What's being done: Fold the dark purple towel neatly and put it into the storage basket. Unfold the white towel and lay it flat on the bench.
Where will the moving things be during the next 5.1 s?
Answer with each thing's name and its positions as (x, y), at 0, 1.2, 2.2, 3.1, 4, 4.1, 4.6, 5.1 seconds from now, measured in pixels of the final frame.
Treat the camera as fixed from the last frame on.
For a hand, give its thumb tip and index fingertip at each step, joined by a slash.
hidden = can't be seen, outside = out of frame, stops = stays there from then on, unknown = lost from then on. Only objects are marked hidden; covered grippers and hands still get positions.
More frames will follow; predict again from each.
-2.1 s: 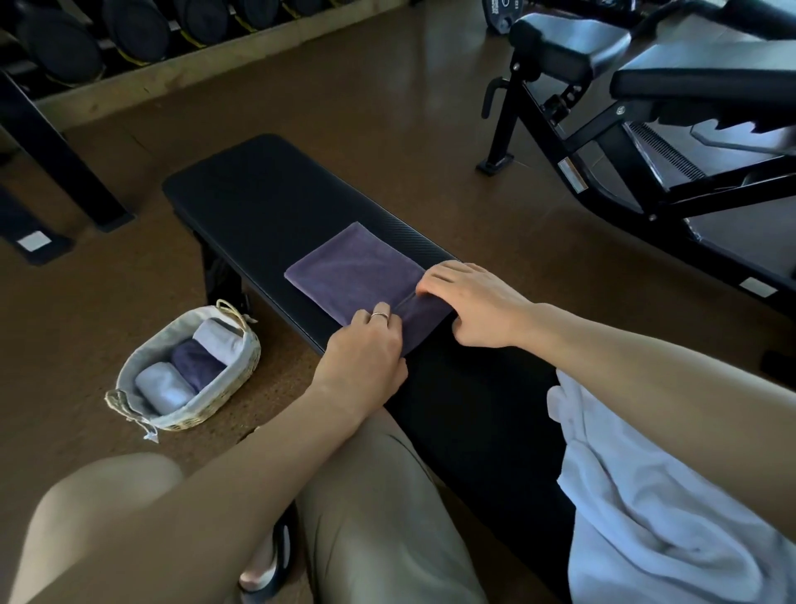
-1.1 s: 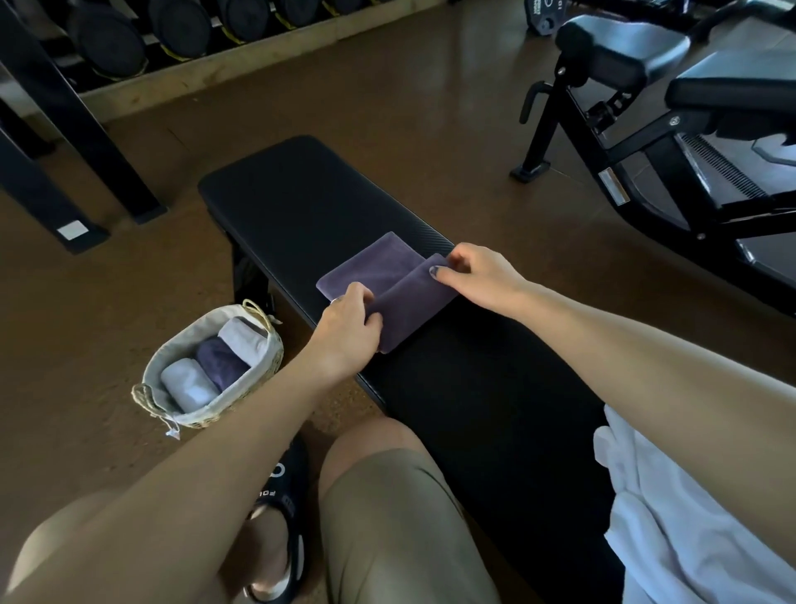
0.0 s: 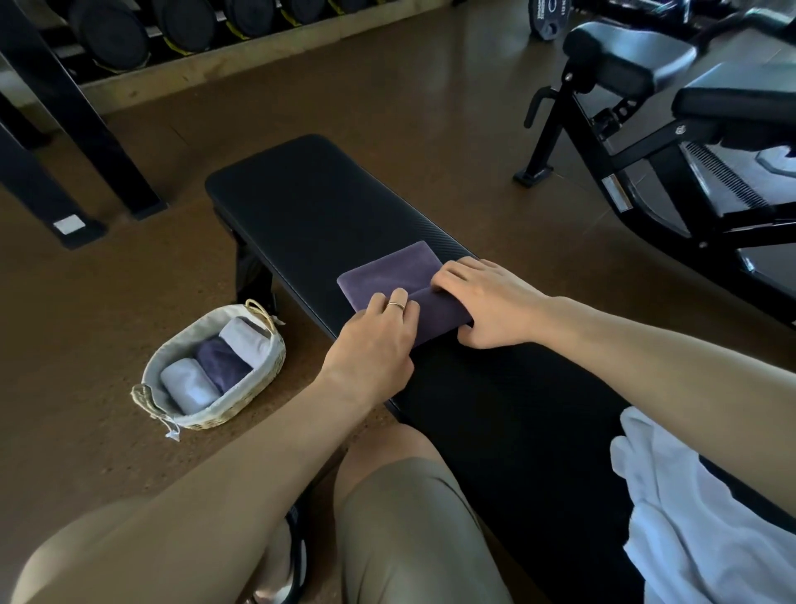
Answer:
dark purple towel: (405, 286) (391, 277) (262, 335) (218, 342) (224, 354) stops
white towel: (696, 529) (696, 529) (696, 529) (696, 529) (696, 529) (696, 529) (696, 529) (669, 536)
left hand: (410, 336)/(415, 299) (349, 260)/(342, 269) (235, 299)/(246, 303) (208, 317)/(194, 314) (221, 334)/(223, 323) (217, 317)/(221, 305) (475, 340)/(484, 322) (651, 552)/(675, 486)
right hand: (454, 331)/(435, 289) (418, 246)/(440, 243) (305, 333)/(289, 295) (236, 342)/(242, 331) (229, 334)/(218, 315) (232, 319)/(219, 300) (521, 309)/(512, 304) (699, 507)/(701, 511)

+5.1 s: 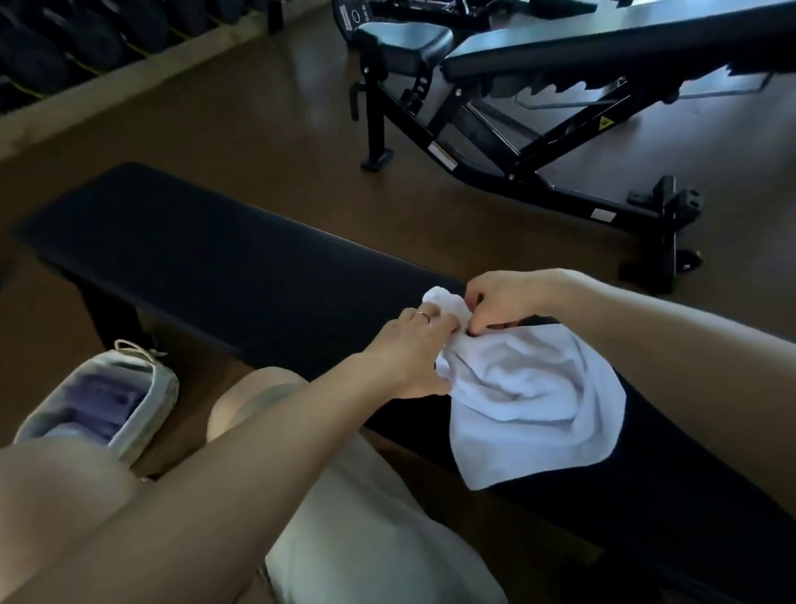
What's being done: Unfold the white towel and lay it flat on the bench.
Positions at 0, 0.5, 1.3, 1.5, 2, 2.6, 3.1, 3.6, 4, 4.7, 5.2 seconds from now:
white towel: (529, 392) (415, 329) (381, 347) (362, 334) (381, 302) (379, 298) (406, 282) (380, 320) (362, 298) (344, 308) (337, 204)
left hand: (448, 374)/(457, 326) (350, 257)/(343, 270) (334, 278)/(328, 280) (320, 237)/(319, 239) (311, 244)/(304, 248) (321, 294)/(312, 231) (351, 244)/(348, 259) (347, 238)/(332, 242) (273, 247)/(264, 264) (254, 254)/(257, 264) (180, 107)/(179, 119)
right hand: (474, 333)/(477, 335) (384, 267)/(394, 261) (349, 282)/(353, 280) (314, 294)/(335, 261) (359, 238)/(348, 252) (355, 226)/(350, 246) (437, 203)/(424, 215) (330, 250)/(322, 222) (405, 211)/(384, 207) (342, 236)/(335, 242) (422, 136)/(429, 143)

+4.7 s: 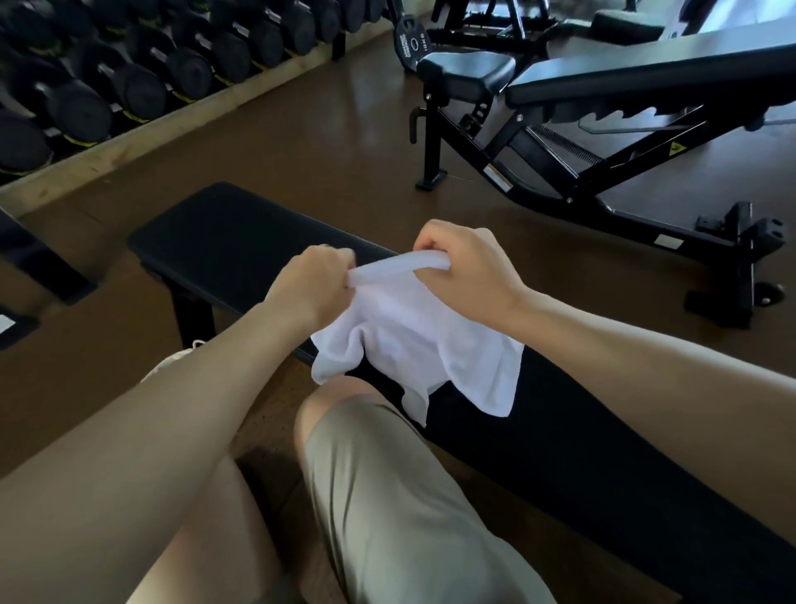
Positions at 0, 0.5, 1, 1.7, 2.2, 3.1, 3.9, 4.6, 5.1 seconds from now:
white towel: (417, 326) (420, 224) (413, 292) (389, 304) (386, 331) (357, 312) (364, 293) (372, 311) (377, 319)
left hand: (343, 273)/(345, 282) (295, 143)/(292, 153) (249, 281)/(255, 259) (249, 269)/(250, 262) (231, 284)/(241, 273) (202, 283)/(215, 266) (370, 317)/(361, 289) (427, 432)/(435, 428) (432, 448)/(431, 446)
right hand: (431, 262)/(425, 267) (509, 170)/(514, 176) (450, 360)/(449, 355) (416, 393)/(423, 373) (341, 242)/(347, 233) (309, 201)/(309, 201) (410, 253)/(414, 233) (496, 300)/(504, 269) (531, 301)/(527, 293)

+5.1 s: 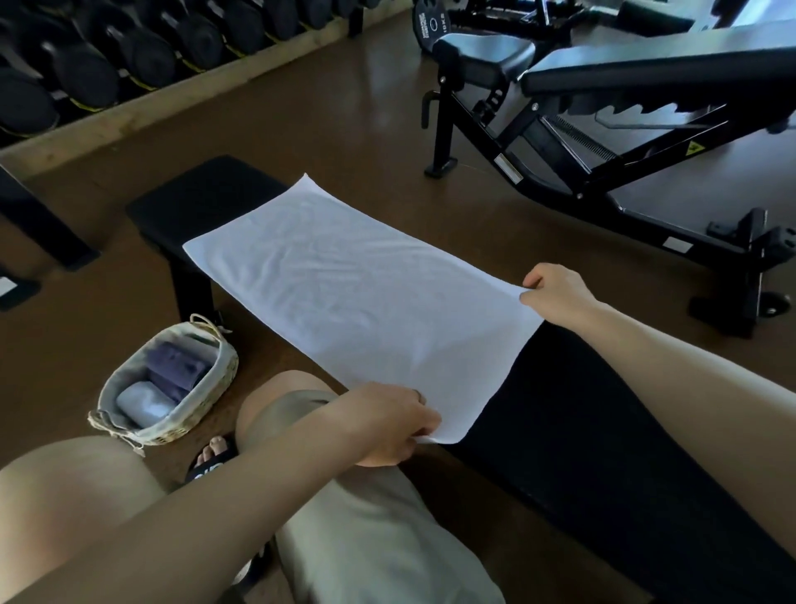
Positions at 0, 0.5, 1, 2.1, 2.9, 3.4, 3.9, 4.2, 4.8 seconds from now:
white towel: (371, 303) (370, 306) (377, 300) (384, 302) (380, 303) (390, 308) (375, 307) (370, 309) (366, 306)
left hand: (417, 434)/(415, 432) (451, 472)/(434, 461) (461, 441)/(444, 448) (467, 404)/(470, 345) (473, 467)/(496, 377) (379, 349)/(378, 309) (333, 304)/(336, 271) (293, 278)/(290, 250) (275, 257)/(262, 234)
right hand: (529, 295)/(526, 286) (469, 299)/(470, 275) (533, 297)/(535, 298) (477, 297)/(477, 275) (492, 327)/(495, 301) (451, 331)/(461, 300) (372, 286)/(376, 259) (363, 273)/(370, 247) (299, 248)/(293, 228)

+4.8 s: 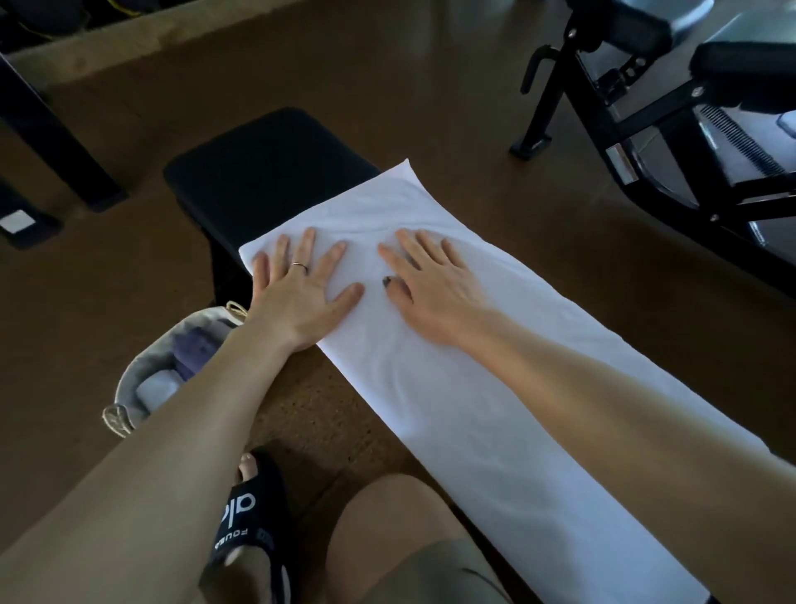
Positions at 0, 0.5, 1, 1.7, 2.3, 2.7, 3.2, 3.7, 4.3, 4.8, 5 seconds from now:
white towel: (479, 380) (473, 380) (472, 379) (467, 373) (466, 380) (469, 375) (493, 379) (496, 378) (505, 390) (478, 376) (465, 370)
left hand: (359, 282)/(340, 239) (345, 268)/(312, 228) (345, 268)/(311, 228) (347, 268)/(314, 229) (326, 258)/(299, 225) (285, 260)/(249, 232) (453, 341)/(435, 292) (558, 445)/(533, 361) (559, 430)/(559, 360) (494, 281)/(511, 257) (435, 224)/(443, 208)
right hand: (392, 273)/(384, 239) (380, 210)/(383, 190) (373, 187)/(374, 180) (366, 172)/(384, 178) (421, 224)/(431, 198) (496, 287)/(507, 255) (649, 379)/(669, 351) (709, 431)/(732, 402) (617, 375)/(632, 333) (548, 308)/(557, 305) (530, 278)/(540, 284)

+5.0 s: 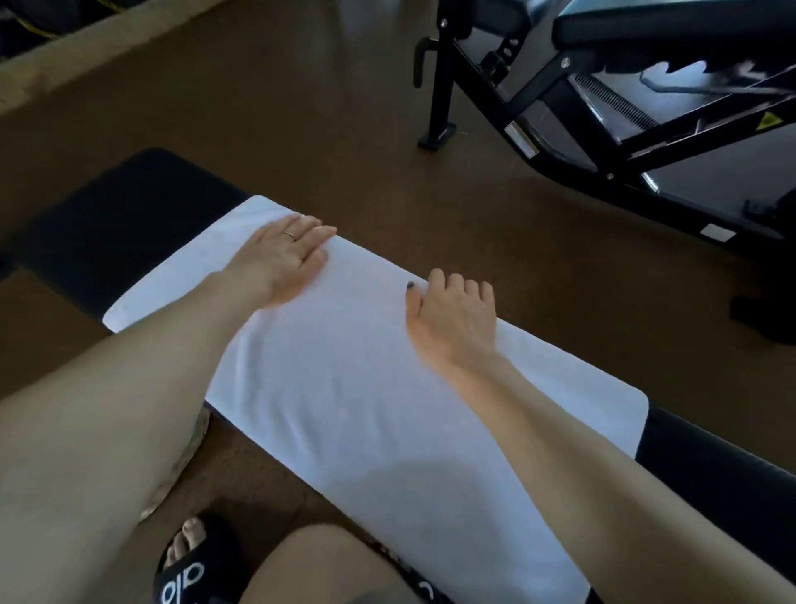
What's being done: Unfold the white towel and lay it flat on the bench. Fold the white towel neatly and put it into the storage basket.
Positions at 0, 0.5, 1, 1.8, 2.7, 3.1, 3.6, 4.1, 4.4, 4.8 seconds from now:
white towel: (379, 386) (379, 387) (381, 387) (368, 380) (380, 408) (386, 409) (390, 414) (340, 395) (275, 327) (274, 302)
left hand: (320, 246)/(329, 226) (273, 206)/(270, 196) (298, 321)/(307, 280) (218, 344)/(188, 312) outside/(540, 562) outside/(534, 599) outside (255, 425)/(251, 488) (70, 343)/(72, 380) (75, 304)/(92, 307)
right hand: (417, 282)/(435, 284) (389, 290)/(409, 273) (390, 287)/(411, 258) (417, 375)/(428, 327) (608, 399)/(630, 370) (625, 398)/(647, 359) (622, 366)/(631, 333) (518, 225)/(504, 204) (336, 156)/(337, 151) (247, 152)/(252, 156)

